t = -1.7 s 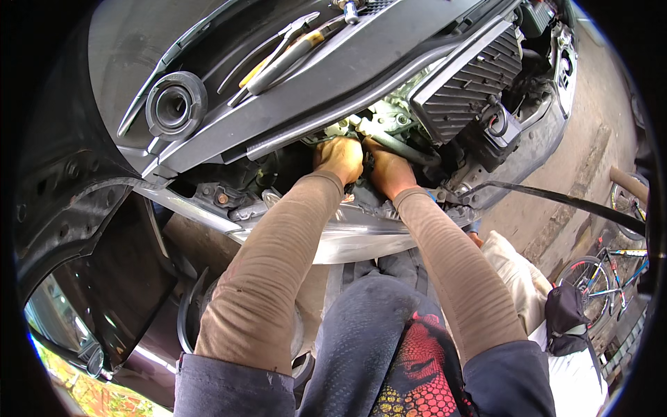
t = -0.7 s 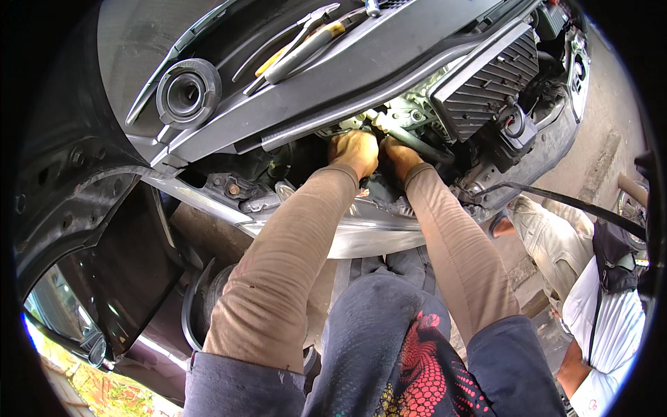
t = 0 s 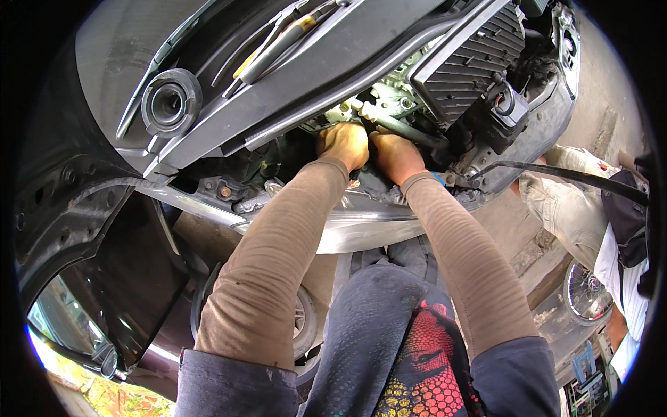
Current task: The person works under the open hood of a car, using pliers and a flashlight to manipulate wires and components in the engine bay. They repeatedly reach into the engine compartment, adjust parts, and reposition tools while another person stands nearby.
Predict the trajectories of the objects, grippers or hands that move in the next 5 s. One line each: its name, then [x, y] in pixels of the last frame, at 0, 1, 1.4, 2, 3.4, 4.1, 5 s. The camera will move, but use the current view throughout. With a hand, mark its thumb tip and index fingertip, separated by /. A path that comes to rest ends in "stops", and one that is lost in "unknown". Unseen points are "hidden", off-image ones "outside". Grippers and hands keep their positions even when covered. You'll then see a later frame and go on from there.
right hand: [379, 149]/[374, 144] [382, 142]/[373, 125] [379, 148]/[371, 141] [374, 138]/[371, 133] [384, 141]/[382, 135] [373, 151]/[370, 145] [378, 149]/[371, 139]

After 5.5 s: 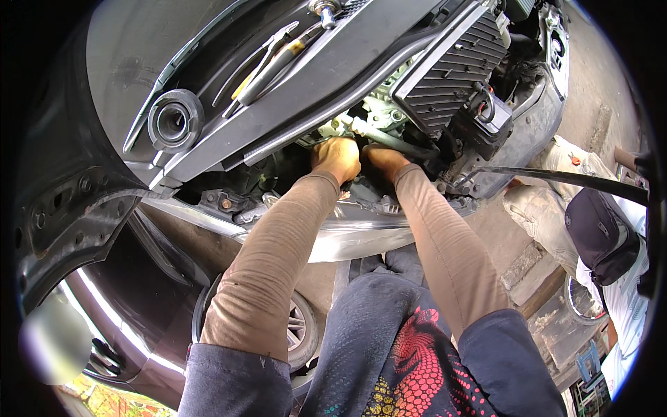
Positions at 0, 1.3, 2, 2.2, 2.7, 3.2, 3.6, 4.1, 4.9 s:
right hand: [364, 153]/[359, 150] [372, 155]/[376, 150] [362, 159]/[363, 159] [358, 151]/[357, 153] [375, 159]/[371, 147] [370, 162]/[360, 154] [366, 164]/[370, 160] [373, 163]/[372, 152] [362, 152]/[369, 153]

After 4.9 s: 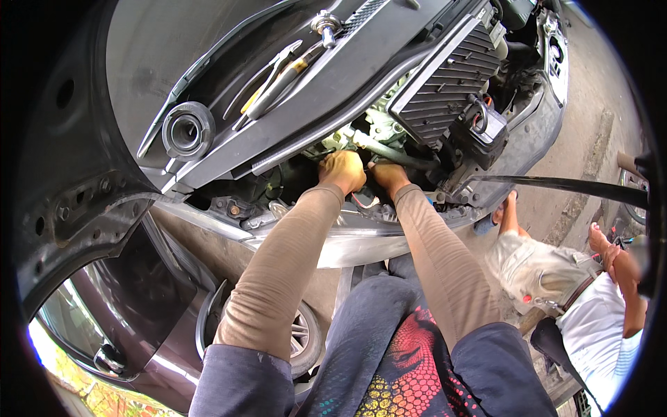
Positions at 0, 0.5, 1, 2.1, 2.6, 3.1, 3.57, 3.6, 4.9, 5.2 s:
red and white wire harness: [363, 205] [367, 203] [372, 200] [404, 150] [391, 158] hidden hidden hidden hidden hidden
left hand: [356, 175]/[349, 171] [350, 173]/[347, 170] [350, 169]/[347, 166] [340, 169]/[339, 171] [364, 148]/[357, 142] [359, 147]/[359, 146] [348, 119]/[343, 114] [341, 96]/[335, 90] [337, 19]/[339, 17] [362, 26]/[354, 21]
right hand: [366, 162]/[373, 163] [371, 171]/[375, 173] [368, 173]/[369, 161] [363, 162]/[371, 164] [364, 166]/[366, 167] [375, 199]/[374, 192] [395, 205]/[385, 191] [394, 207]/[384, 194] [427, 243]/[423, 236] [432, 240]/[426, 232]

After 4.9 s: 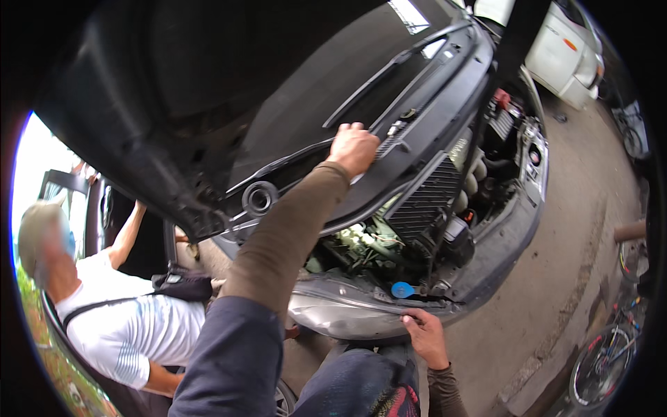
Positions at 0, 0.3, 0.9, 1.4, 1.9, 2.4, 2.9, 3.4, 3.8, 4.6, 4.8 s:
small dark metal nut: hidden [373, 154] [379, 290] [367, 320] [370, 313] hidden hidden hidden hidden hidden hidden
left hand: [364, 153]/[366, 152] [371, 164]/[369, 160] [371, 297]/[370, 285] [362, 325]/[361, 323] [364, 308]/[367, 314] [354, 261]/[361, 255] [361, 255]/[365, 251] [370, 258]/[365, 250] [366, 261]/[362, 258] [365, 260]/[357, 259] [356, 263]/[352, 261]
right hand: [406, 318]/[404, 314] [406, 306]/[403, 302] [382, 297]/[384, 283] [371, 327]/[370, 315] [375, 321]/[375, 310] [379, 283]/[380, 276] [365, 273]/[366, 270] [367, 264]/[370, 265] [369, 260]/[374, 263] [361, 261]/[367, 260] [362, 262]/[369, 260]

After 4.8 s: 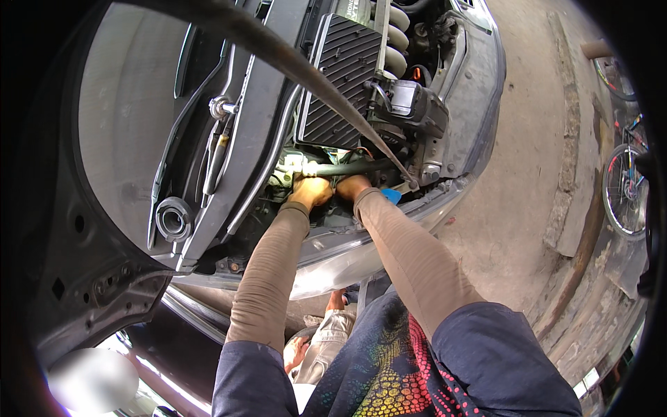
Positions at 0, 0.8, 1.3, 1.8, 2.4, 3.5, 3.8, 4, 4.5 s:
left hand: [325, 193]/[321, 192] [327, 182]/[328, 173] [325, 193]/[321, 189] [323, 197]/[323, 186] [322, 188]/[324, 177] [327, 178]/[322, 174] [334, 177]/[330, 172] [334, 180]/[331, 174] [331, 172]/[328, 171]
right hand: [332, 186]/[338, 178] [330, 185]/[336, 179] [328, 180]/[332, 171] [331, 184]/[336, 177] [326, 175]/[329, 167] [333, 189]/[337, 182] [331, 183]/[341, 175] [331, 183]/[339, 176] [344, 186]/[346, 183]

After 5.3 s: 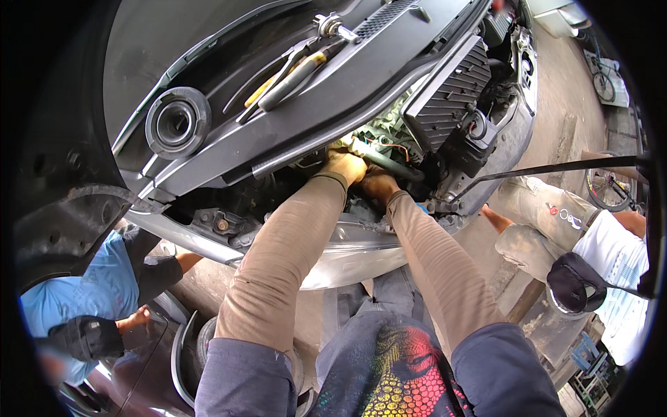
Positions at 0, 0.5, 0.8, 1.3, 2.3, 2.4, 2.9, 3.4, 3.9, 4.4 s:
right hand: [353, 183]/[350, 177] [366, 186]/[372, 188] [364, 178]/[365, 177] [355, 176]/[356, 171] [356, 177]/[356, 172] [360, 181]/[361, 174] [362, 181]/[360, 178] [365, 180]/[365, 178] [350, 169]/[344, 164] [354, 173]/[357, 167]

